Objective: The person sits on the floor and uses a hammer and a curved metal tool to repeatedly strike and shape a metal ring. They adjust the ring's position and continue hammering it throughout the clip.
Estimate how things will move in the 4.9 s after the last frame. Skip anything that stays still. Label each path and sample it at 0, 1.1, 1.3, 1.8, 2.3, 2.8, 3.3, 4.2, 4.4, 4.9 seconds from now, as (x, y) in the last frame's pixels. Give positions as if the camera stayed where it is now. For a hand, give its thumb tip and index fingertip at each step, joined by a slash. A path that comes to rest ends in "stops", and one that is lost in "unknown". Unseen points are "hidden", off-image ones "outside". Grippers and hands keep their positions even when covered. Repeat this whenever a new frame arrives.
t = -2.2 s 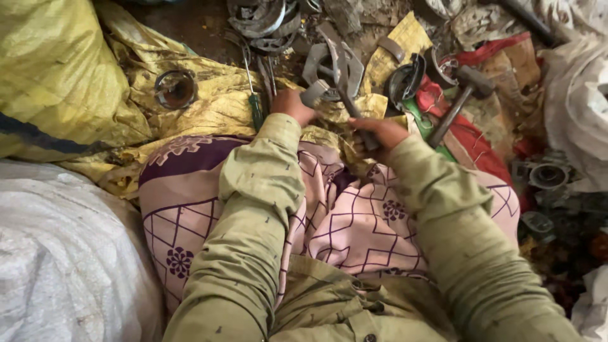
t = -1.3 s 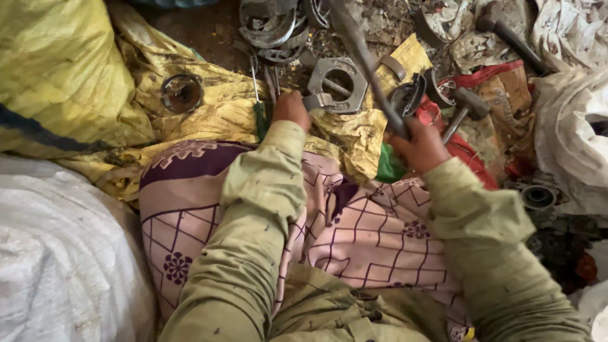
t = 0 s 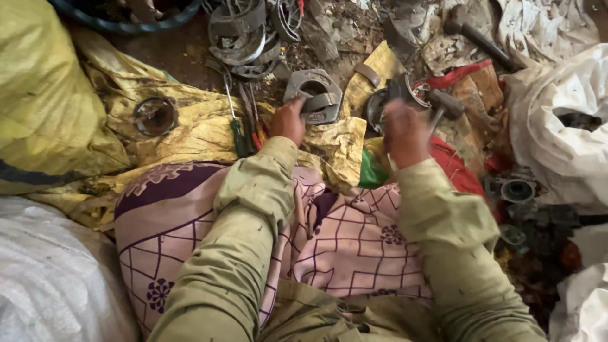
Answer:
curved metal brake shoe: (316, 102) (303, 99) (310, 93) (315, 107) (321, 106) (321, 107) (317, 110) stops
long curved metal blade tool: (399, 87) (353, 116) (409, 71) (360, 114) (581, 44) (457, 57) (336, 104) (486, 34) (591, 38) (535, 29)
left hand: (302, 116)/(304, 96) (292, 117)/(290, 97) (296, 113)/(297, 92) (295, 119)/(301, 100) (299, 118)/(307, 102) (299, 114)/(310, 98) (299, 116)/(308, 103) (299, 114)/(307, 100) stops
right hand: (385, 117)/(391, 116) (354, 141)/(358, 148) (388, 120)/(383, 125) (353, 133)/(360, 149) (489, 95)/(495, 89) (439, 106)/(423, 119) (347, 154)/(353, 160) (441, 106)/(440, 111) (484, 93)/(477, 92) (496, 87)/(471, 103)

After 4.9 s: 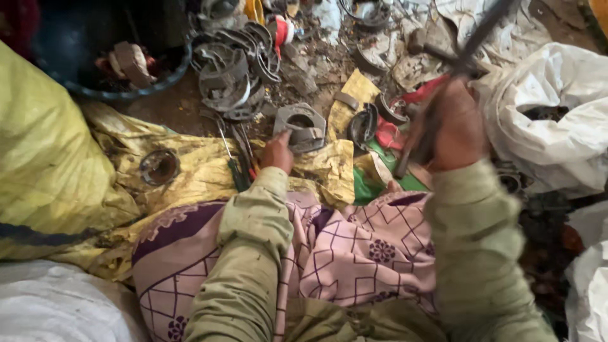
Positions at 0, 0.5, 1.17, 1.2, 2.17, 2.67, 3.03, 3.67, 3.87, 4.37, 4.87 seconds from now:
curved metal brake shoe: (303, 136) (299, 136) (292, 134) (290, 133) (303, 138) (295, 134) (289, 129) (277, 166) (278, 172) (296, 190) (303, 184)
long curved metal blade tool: (473, 46) (340, 104) (341, 116) (355, 112) (513, 46) (363, 97) (351, 158) (313, 157) (314, 161) (319, 164) (319, 164)
left hand: (284, 143)/(291, 127) (281, 144)/(286, 130) (273, 143)/(277, 133) (274, 143)/(278, 132) (288, 152)/(290, 135) (283, 148)/(280, 132) (284, 139)/(279, 124) (274, 185)/(262, 168) (271, 192)/(259, 175) (290, 206)/(282, 188) (294, 202)/(286, 188)
right hand: (453, 97)/(435, 113) (346, 157)/(348, 156) (347, 151)/(351, 162) (356, 143)/(357, 157) (470, 92)/(449, 97) (356, 142)/(355, 147) (335, 189)/(339, 199) (306, 207)/(303, 199) (309, 191)/(316, 186) (314, 183)/(314, 169) (329, 165)/(325, 163)

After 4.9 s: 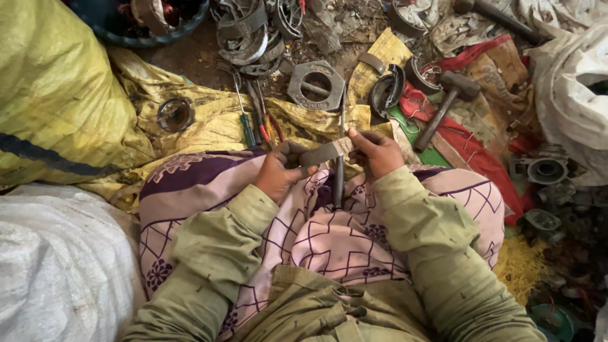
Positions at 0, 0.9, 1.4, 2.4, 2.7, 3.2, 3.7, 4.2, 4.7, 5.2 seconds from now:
curved metal brake shoe: (325, 152) (327, 150) (325, 158) (332, 158) (330, 159) (333, 159) (335, 158) (333, 157) (315, 140) (310, 136)
left hand: (313, 169)/(306, 153) (311, 165)/(308, 149) (316, 177)/(310, 152) (316, 176)/(317, 157) (318, 177)/(318, 156) (317, 179)/(321, 155) (324, 178)/(322, 156) (321, 176)/(320, 155) (290, 139)/(299, 140) (280, 136)/(297, 144)
right hand: (354, 135)/(352, 133) (359, 134)/(354, 133) (347, 141)/(346, 133) (358, 139)/(350, 134) (353, 145)/(346, 137) (349, 152)/(342, 137) (355, 148)/(347, 136) (355, 149)/(348, 136) (354, 149)/(346, 134) (347, 152)/(346, 142)

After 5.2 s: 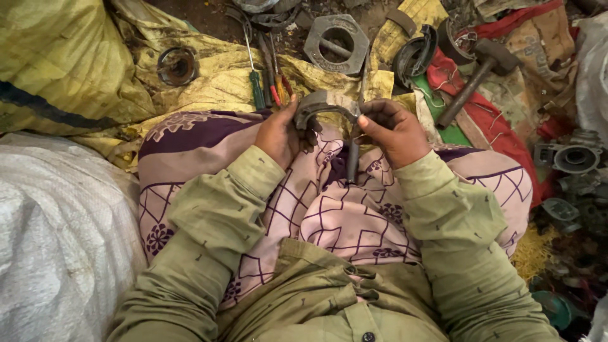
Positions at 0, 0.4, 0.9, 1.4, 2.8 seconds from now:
curved metal brake shoe: (326, 101) (335, 104) (302, 36) (322, 49) (339, 66)
long curved metal blade tool: (360, 105) (360, 105) (362, 104) (372, 93) outside
left hand: (292, 98)/(311, 108) (318, 114)/(325, 117) (301, 44)/(304, 48) (311, 60)/(316, 61) (322, 80)/(325, 60)
right hand: (365, 121)/(364, 110) (371, 115)/(367, 102) (348, 136)/(365, 125) (365, 118)/(359, 118) (467, 66)/(468, 49)

